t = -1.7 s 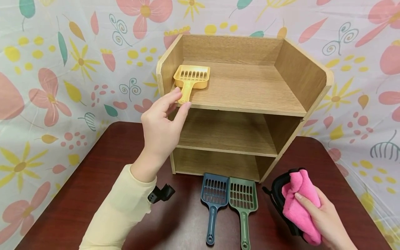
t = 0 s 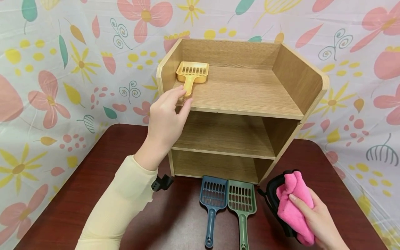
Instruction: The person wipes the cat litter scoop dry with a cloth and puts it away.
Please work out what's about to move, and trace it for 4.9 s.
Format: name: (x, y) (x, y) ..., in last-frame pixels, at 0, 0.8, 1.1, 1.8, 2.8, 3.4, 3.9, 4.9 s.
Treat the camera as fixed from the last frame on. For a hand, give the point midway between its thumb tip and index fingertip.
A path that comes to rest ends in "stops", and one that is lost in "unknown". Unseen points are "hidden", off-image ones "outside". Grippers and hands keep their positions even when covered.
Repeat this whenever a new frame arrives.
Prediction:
blue litter scoop: (213, 202) (213, 202) (213, 202) (213, 202) (213, 202) (213, 202) (213, 202) (205, 196)
pink cloth with black backing: (292, 206) (288, 205) (287, 204) (284, 202) (279, 201) stops
left hand: (196, 95) (190, 124) (191, 137) (191, 159) (201, 186) (207, 205) (214, 209) (204, 203)
right hand: (298, 192) (295, 190) (294, 190) (292, 190) (286, 190) (286, 190) (289, 190) (289, 190)

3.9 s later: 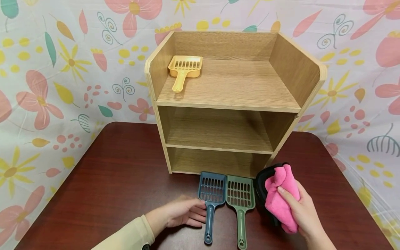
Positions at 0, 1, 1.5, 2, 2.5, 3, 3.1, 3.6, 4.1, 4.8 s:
blue litter scoop: (211, 198) (202, 194) (198, 190) (197, 186) (203, 183) (211, 180) (212, 180) (219, 181) (218, 183) (216, 188)
pink cloth with black backing: (279, 197) (279, 197) (279, 197) (277, 197) (267, 195) (247, 189) (244, 189) (245, 189) (250, 187) (242, 185)
left hand: (212, 206) (202, 200) (195, 198) (192, 193) (198, 191) (206, 186) (208, 185) (214, 184) (210, 184) (209, 188)
right hand: (287, 185) (288, 186) (287, 185) (285, 184) (275, 181) (260, 172) (255, 172) (250, 175) (255, 173) (240, 172)

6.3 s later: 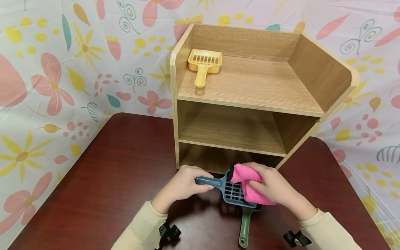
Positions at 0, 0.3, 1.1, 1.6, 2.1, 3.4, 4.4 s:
blue litter scoop: (229, 187) (228, 188) (228, 193) (227, 188) (227, 182) (224, 174) (233, 171)
pink cloth with black backing: (249, 183) (250, 185) (238, 184) (244, 182) (248, 180) (249, 184) (246, 185)
green litter scoop: (247, 213) (258, 219) stops
left hand: (220, 184) (220, 185) (221, 188) (219, 184) (219, 180) (215, 175) (227, 183)
right hand: (251, 174) (253, 175) (240, 175) (248, 172) (255, 167) (256, 169) (250, 175)

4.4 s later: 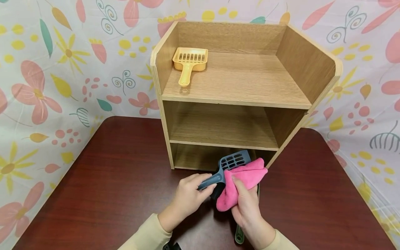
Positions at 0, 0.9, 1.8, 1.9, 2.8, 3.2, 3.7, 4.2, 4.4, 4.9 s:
blue litter scoop: (225, 169) (220, 173) (223, 169) (223, 169) (216, 179) (217, 177) (219, 179) (215, 179) (217, 180) (218, 180)
pink cloth with black backing: (239, 182) (247, 175) (240, 179) (242, 178) (238, 186) (241, 185) (241, 189) (233, 184) stops
green litter scoop: (240, 232) (240, 232) (240, 232) (240, 232) (240, 232) (240, 232) (249, 226) (257, 225) stops
left hand: (220, 181) (214, 179) (219, 181) (218, 181) (209, 182) (209, 180) (212, 182) stops
right hand: (243, 171) (252, 168) (245, 171) (247, 170) (243, 167) (249, 170) (251, 176) (231, 175) (231, 178) (238, 177)

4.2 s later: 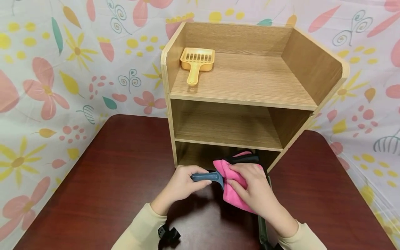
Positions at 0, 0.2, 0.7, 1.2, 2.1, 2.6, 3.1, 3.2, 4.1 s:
pink cloth with black backing: (237, 183) (238, 184) (238, 185) (240, 185) (244, 186) (238, 186) (242, 186) (243, 185) (238, 186)
green litter scoop: (262, 223) (262, 222) (262, 222) (262, 222) (262, 222) (265, 230) (263, 220) (263, 220) (267, 234)
right hand: (235, 175) (236, 177) (242, 176) (244, 175) (251, 172) (237, 176) (248, 173) (250, 172) (240, 178)

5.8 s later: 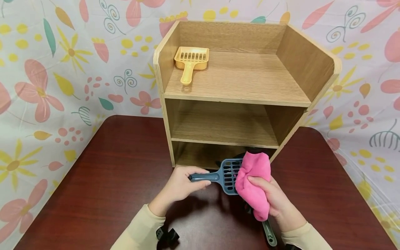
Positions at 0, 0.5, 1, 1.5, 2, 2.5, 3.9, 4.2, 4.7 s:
blue litter scoop: (226, 176) (226, 180) (229, 184) (226, 175) (237, 167) (239, 166) (239, 170) (240, 170) (235, 171)
pink cloth with black backing: hidden (261, 179) (257, 181) (260, 182) (255, 178) (254, 180) (261, 179) (266, 179) (278, 177)
left hand: (216, 179) (214, 180) (217, 182) (215, 177) (228, 180) (233, 181) (228, 183) (225, 180) (215, 176)

